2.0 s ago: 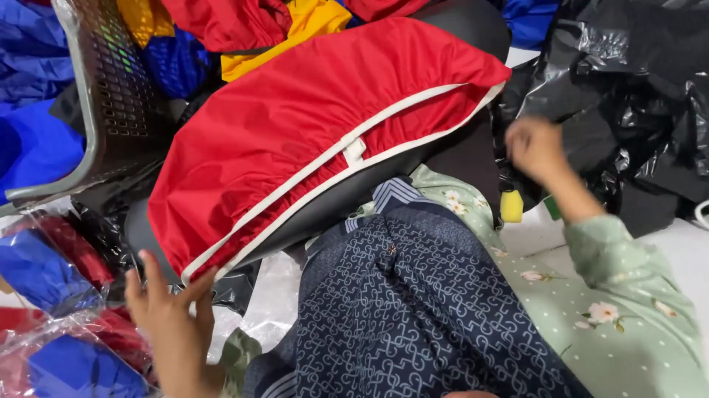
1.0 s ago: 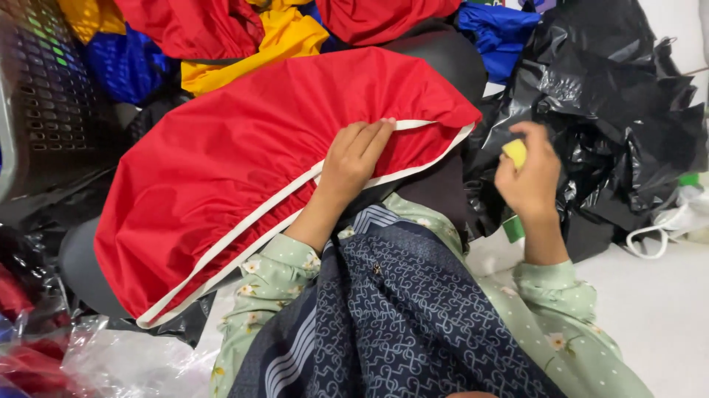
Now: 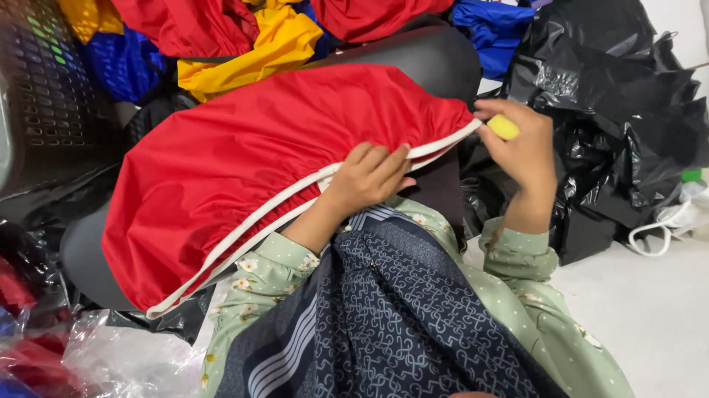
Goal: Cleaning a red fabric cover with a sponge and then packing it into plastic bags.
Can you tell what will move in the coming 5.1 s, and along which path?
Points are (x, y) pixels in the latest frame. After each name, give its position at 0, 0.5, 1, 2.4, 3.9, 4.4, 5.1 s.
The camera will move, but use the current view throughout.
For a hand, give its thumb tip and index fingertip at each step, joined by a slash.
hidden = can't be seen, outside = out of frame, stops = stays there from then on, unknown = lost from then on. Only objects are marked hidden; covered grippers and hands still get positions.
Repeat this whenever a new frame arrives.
red fabric cover with white trim: (271, 160) (271, 156) (271, 156) (268, 155) (277, 160) (278, 159) (245, 151)
yellow sponge: (503, 127) (457, 128) (425, 141) (450, 50) (338, 143) (321, 125) (275, 160)
left hand: (412, 175)/(409, 160) (402, 158)/(408, 148) (401, 153)/(402, 149) (388, 154)/(393, 144) (375, 170)/(378, 162) (343, 191)/(346, 183) (292, 205)/(288, 203)
right hand: (480, 124)/(476, 105) (453, 131)/(458, 127) (414, 151)/(426, 123) (446, 56)/(473, 38) (352, 138)/(346, 130) (333, 116)/(324, 103) (295, 159)/(308, 147)

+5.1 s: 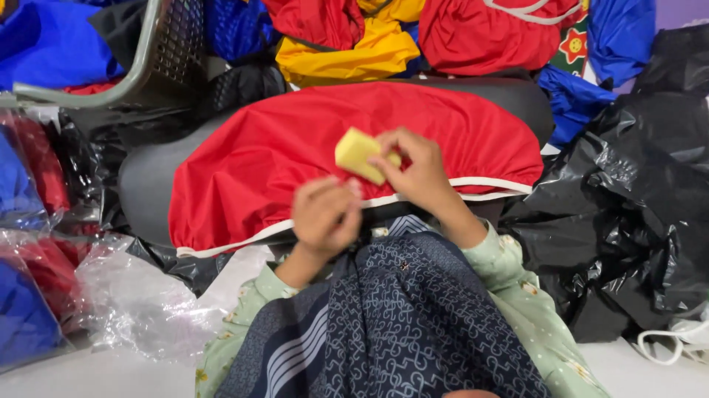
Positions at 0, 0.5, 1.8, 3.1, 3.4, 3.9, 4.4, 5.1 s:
yellow sponge: (363, 155) (368, 165) (306, 154) (160, 197) (166, 204) (126, 216) (141, 167) (324, 163)
left hand: (360, 200)/(357, 197) (371, 179)/(362, 161) (297, 170)/(296, 159) (181, 199)/(131, 188) (182, 208)/(141, 204) (152, 218)/(83, 212) (167, 170)/(113, 165) (335, 178)/(315, 146)
right hand: (369, 160)/(384, 154) (337, 211)/(348, 204) (338, 208)/(336, 198) stops

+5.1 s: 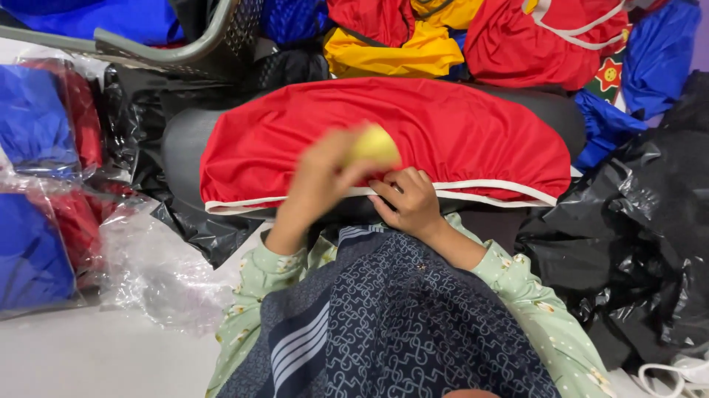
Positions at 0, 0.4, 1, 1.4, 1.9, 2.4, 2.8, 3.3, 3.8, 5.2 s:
red fabric cover with white trim: (384, 124) (389, 124) (396, 132) (394, 133) (398, 126) (401, 131) (398, 131) (391, 134) (418, 136) (389, 128)
yellow sponge: (372, 149) (378, 136) (407, 161) (441, 132) (415, 160) (403, 171) (430, 148) (540, 132) (384, 231) (625, 173)
left hand: (380, 165)/(367, 132) (367, 146)/(373, 125) (403, 197)/(402, 185) (404, 193)/(399, 187) (402, 192)/(398, 188) (398, 194)/(398, 191) (400, 193)/(400, 189) (260, 167)/(227, 146) (318, 199)/(307, 197) (196, 130)/(203, 137)
right hand: (371, 193)/(371, 184) (397, 177)/(407, 154) (409, 168)/(410, 150) (451, 143)/(458, 123) (421, 174)/(425, 147) (405, 183)/(406, 155) (432, 163)/(444, 132) (540, 147)/(555, 109) (386, 232)/(394, 223) (611, 135)/(613, 148)

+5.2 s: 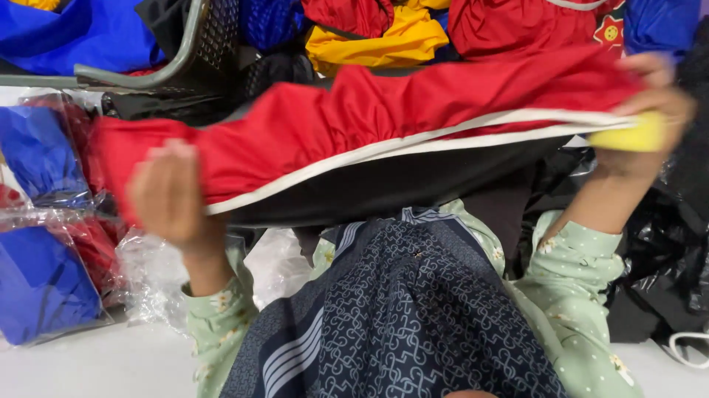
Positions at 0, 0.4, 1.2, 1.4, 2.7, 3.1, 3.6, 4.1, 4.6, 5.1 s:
red fabric cover with white trim: (371, 116) (364, 117) (377, 118) (365, 118) (356, 126) (358, 126) (358, 127) (359, 131) (360, 132) (360, 124)
yellow sponge: (628, 133) (622, 139) (550, 164) (551, 178) (554, 110) (490, 104) (498, 94) (502, 85) (462, 86) (405, 143)
left hand: (181, 142)/(185, 148) (288, 184)/(285, 144) (413, 145)/(419, 146) (411, 164)/(422, 151) (451, 200)/(464, 160) (447, 199)/(462, 161) (413, 181)/(414, 166) (407, 172)/(413, 169) (409, 184)/(418, 175) (397, 157)/(395, 143)
right hand: (609, 94)/(612, 107) (611, 132)/(630, 105) (544, 138)/(545, 134) (571, 191)/(544, 156) (539, 113)/(566, 118) (475, 114)/(505, 107) (492, 96)/(508, 94) (493, 91)/(515, 99) (460, 97)/(476, 81) (387, 187)/(397, 181)

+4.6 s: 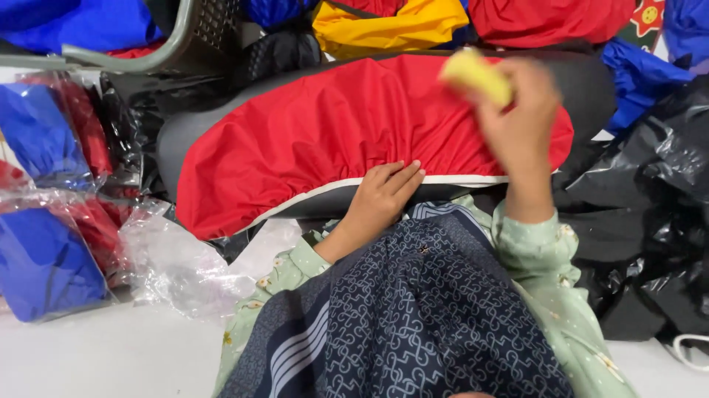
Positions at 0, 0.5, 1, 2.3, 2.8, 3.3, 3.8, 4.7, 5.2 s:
red fabric cover with white trim: (363, 124) (364, 115) (369, 115) (363, 112) (363, 113) (371, 113) (379, 116) stops
yellow sponge: (476, 77) (411, 138) (402, 108) (269, 112) (295, 168) (240, 183) (221, 194) (216, 164) (201, 103)
left hand: (413, 183)/(423, 173) (402, 153)/(400, 137) (401, 124)/(392, 89) (273, 119)/(243, 105) (294, 180)/(279, 168) (250, 189)/(228, 175) (229, 202)/(204, 189) (231, 171)/(200, 179) (216, 115)/(190, 119)
right hand: (473, 90)/(493, 72) (390, 184)/(401, 178) (385, 178)/(389, 169) stops

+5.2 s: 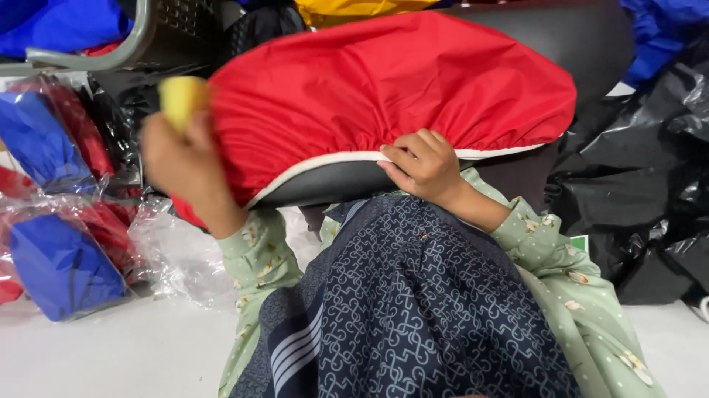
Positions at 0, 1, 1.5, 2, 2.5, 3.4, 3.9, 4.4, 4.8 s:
red fabric cover with white trim: (368, 94) (361, 93) (363, 89) (364, 92) (369, 101) (377, 103) (355, 113) stops
yellow sponge: (184, 102) (390, 129) (421, 112) (524, 89) (670, 97) (578, 142) (452, 111) (449, 174) (507, 95)
left hand: (201, 113)/(175, 120) (385, 155)/(372, 150) (380, 150)/(383, 147) (402, 146)/(409, 139) (403, 154)/(408, 147) (503, 176)/(522, 127) (473, 191)/(477, 185) (453, 166)/(452, 152) (459, 164)/(459, 144)
right hand: (381, 158)/(385, 150) (396, 137)/(394, 112) (424, 122)/(426, 87) (529, 98)/(549, 79) (667, 107)/(685, 107) (572, 154)/(602, 114) (462, 114)/(457, 107) (450, 178)/(456, 161) (512, 92)/(538, 67)

